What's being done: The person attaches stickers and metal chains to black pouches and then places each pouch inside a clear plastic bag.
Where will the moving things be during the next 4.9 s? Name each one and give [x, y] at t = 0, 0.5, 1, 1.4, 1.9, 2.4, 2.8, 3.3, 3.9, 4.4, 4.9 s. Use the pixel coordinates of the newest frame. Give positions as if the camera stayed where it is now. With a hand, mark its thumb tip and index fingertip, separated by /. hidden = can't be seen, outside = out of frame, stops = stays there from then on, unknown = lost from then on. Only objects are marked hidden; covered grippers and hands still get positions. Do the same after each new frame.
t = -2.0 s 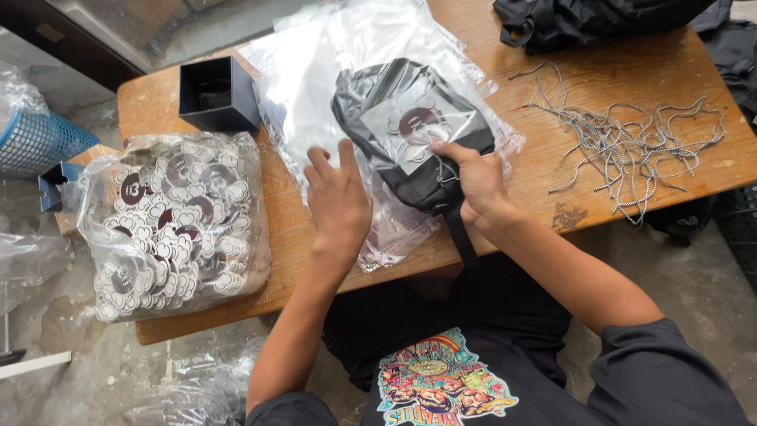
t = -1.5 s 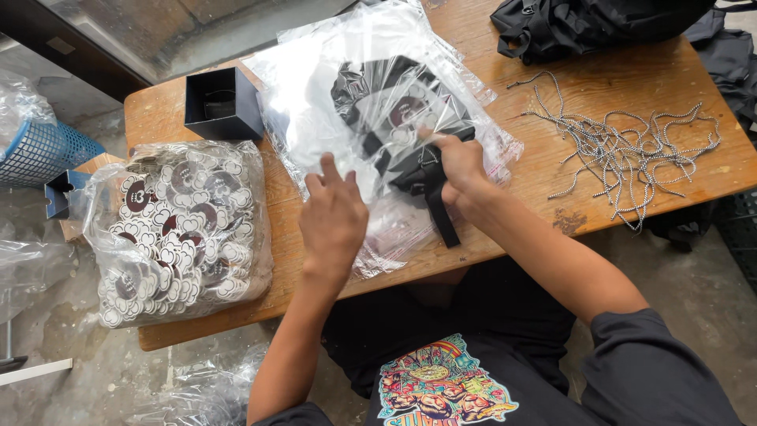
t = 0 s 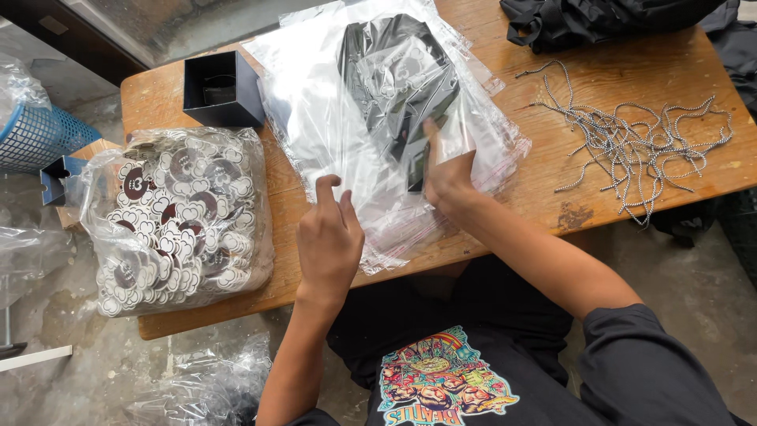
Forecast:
black pouch with white print and attached tag: [397, 92] [393, 98] [393, 98] [393, 98] [393, 98] [393, 98] [393, 98] [388, 96] [386, 95] [384, 163] [392, 129]
clear plastic bag: [381, 124] [383, 132] [378, 137] [375, 138] [371, 111] [365, 107] [361, 107] [369, 105] [386, 95] [383, 163] [391, 130]
left hand: [342, 197]/[339, 183] [339, 230]/[333, 209] [315, 238]/[355, 180] [329, 231]/[365, 197] [314, 179]/[345, 186] [316, 159]/[320, 175] [316, 157]/[320, 180] [312, 138]/[317, 166] [351, 112]/[332, 67] [378, 166]/[368, 127] [348, 214]/[342, 194]
right hand: [427, 122]/[434, 123] [436, 210]/[435, 195] [490, 163]/[454, 140] [476, 162]/[453, 159] [468, 119]/[456, 140] [439, 104]/[459, 124] [416, 138]/[418, 125] [403, 162]/[386, 136] [480, 76]/[468, 73] [421, 135]/[433, 119] [430, 109]/[446, 82]

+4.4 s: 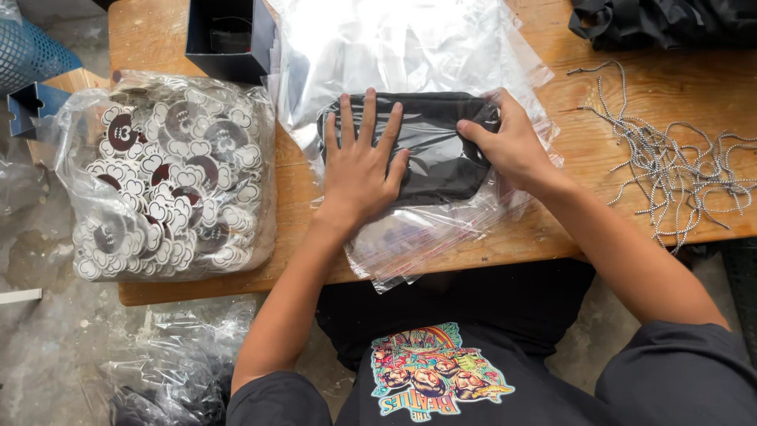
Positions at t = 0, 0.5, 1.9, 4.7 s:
black pouch with white print and attached tag: [412, 148] [427, 111] outside hidden
clear plastic bag: [412, 148] [427, 112] outside hidden
left hand: [408, 152]/[402, 106] [375, 209]/[373, 186] outside outside
right hand: [460, 123]/[475, 106] [478, 96]/[502, 67] outside outside

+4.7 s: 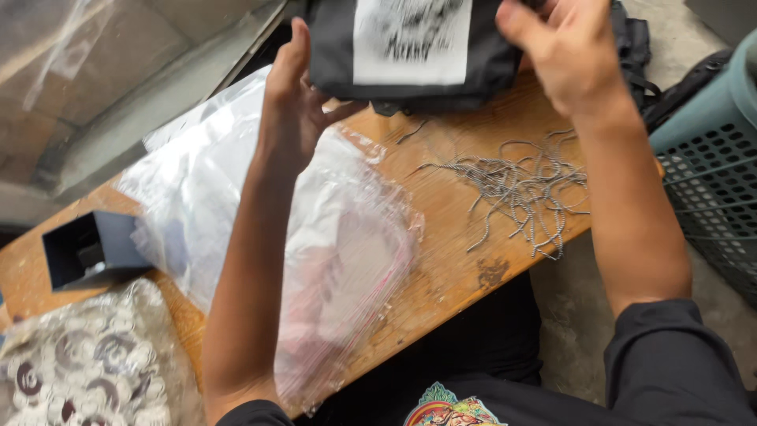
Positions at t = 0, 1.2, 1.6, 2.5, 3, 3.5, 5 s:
black pouch with white bear print: [414, 41] [315, 247] [369, 220] [278, 223] [288, 235] [316, 269] [299, 262]
left hand: [305, 29]/[313, 51] [212, 241]/[228, 261] [163, 301]/[228, 279] [259, 259]/[253, 257] [288, 266]/[265, 250] [273, 261]/[272, 259] [423, 163]/[428, 131]
right hand: [477, 32]/[481, 3] [339, 183]/[345, 194] [375, 180]/[355, 159] [297, 206]/[303, 206] [291, 229]/[295, 208] [310, 195]/[316, 205] [437, 149]/[441, 154]

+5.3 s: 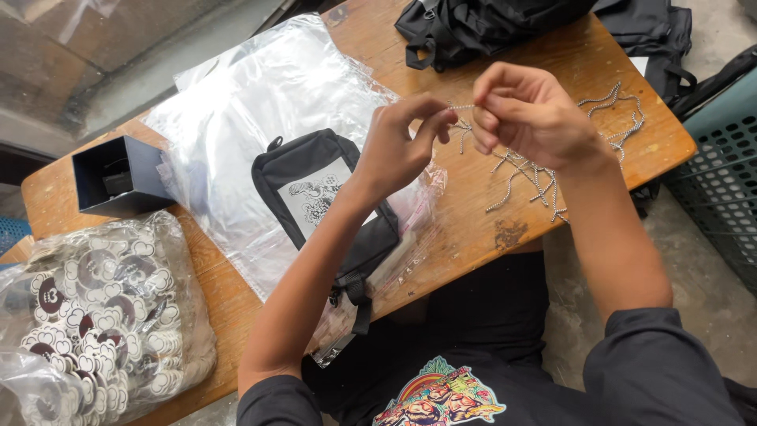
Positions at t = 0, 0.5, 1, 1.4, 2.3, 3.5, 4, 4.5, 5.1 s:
metal ball chain: [464, 109] [318, 180] [49, 328] hidden hidden [312, 187] [306, 184] [294, 176] [310, 185]
bear-shaped sticker tag: hidden hidden hidden [4, 337] outside [295, 173] [301, 182] stops
left hand: [450, 114]/[454, 128] [316, 228]/[325, 235] [53, 347]/[66, 336] outside outside [295, 181]/[286, 192] [299, 179]/[294, 191] [303, 183]/[296, 192] [294, 187]/[299, 194]
right hand: [485, 104]/[479, 103] [345, 152]/[329, 135] [6, 323]/[17, 321] outside/[14, 321] [18, 261]/[32, 255] [310, 173]/[313, 181] [308, 180]/[310, 189] [304, 175]/[304, 182] [315, 184]/[315, 188]

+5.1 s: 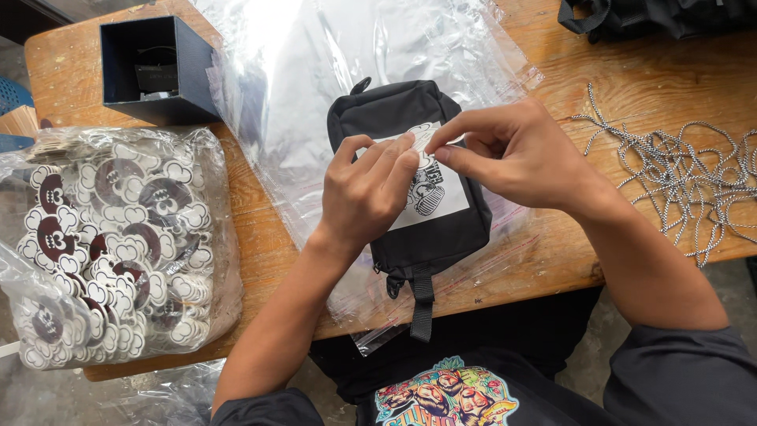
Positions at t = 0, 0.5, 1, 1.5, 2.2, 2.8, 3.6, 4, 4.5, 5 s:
black pouch with white bear print: [409, 178] [409, 178] [409, 178] [409, 178] [396, 120] [395, 74] stops
metal ball chain: [428, 151] [461, 133] [481, 124] [507, 128] [520, 109] [430, 152] [444, 160] [436, 156] [416, 153] [415, 138]
bear-shaped sticker tag: [416, 142] [426, 140] [431, 142] [449, 167] [492, 118] [459, 169] [459, 170] [456, 171] [445, 172] [440, 175]
left hand: [412, 151]/[410, 159] [409, 151]/[404, 163] [411, 152]/[410, 164] [405, 271]/[436, 249] [360, 177]/[394, 167] [409, 155]/[403, 142] [383, 143]/[399, 140] [400, 152]/[409, 129] [394, 136]/[406, 127] [405, 134]/[409, 119]
right hand: [435, 153]/[433, 158] [484, 101]/[489, 101] [537, 70]/[548, 64] [569, 48]/[568, 61] [509, 52]/[514, 59] [425, 139]/[426, 123] [452, 140]/[445, 120] [461, 150]/[433, 141] [424, 145]/[421, 134] [418, 133]/[411, 124]

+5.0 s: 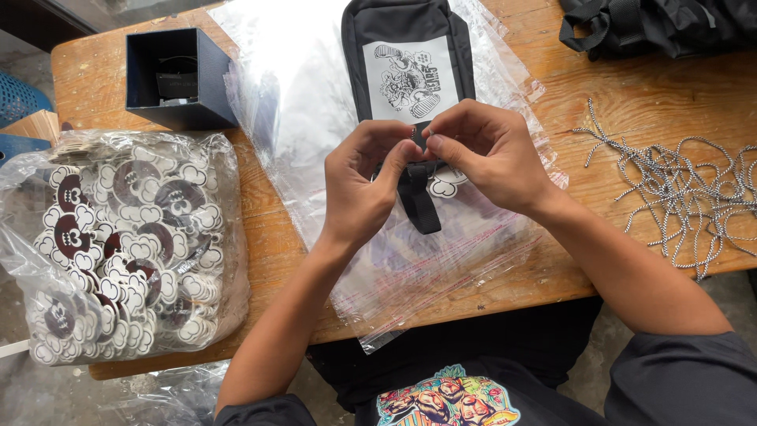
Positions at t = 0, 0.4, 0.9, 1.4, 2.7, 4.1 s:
metal ball chain: [423, 147] [425, 142] [430, 138] [427, 143] [422, 163] [422, 164]
left hand: [415, 142]/[418, 128] [417, 142]/[423, 133] [416, 142]/[418, 135] [419, 141]/[420, 133] [410, 149]/[411, 131] [413, 160]/[423, 152]
right hand: [427, 142]/[420, 133] [424, 142]/[420, 129] [446, 121]/[437, 123] [442, 123]/[431, 126] [428, 150]/[422, 152] [432, 144]/[420, 152]

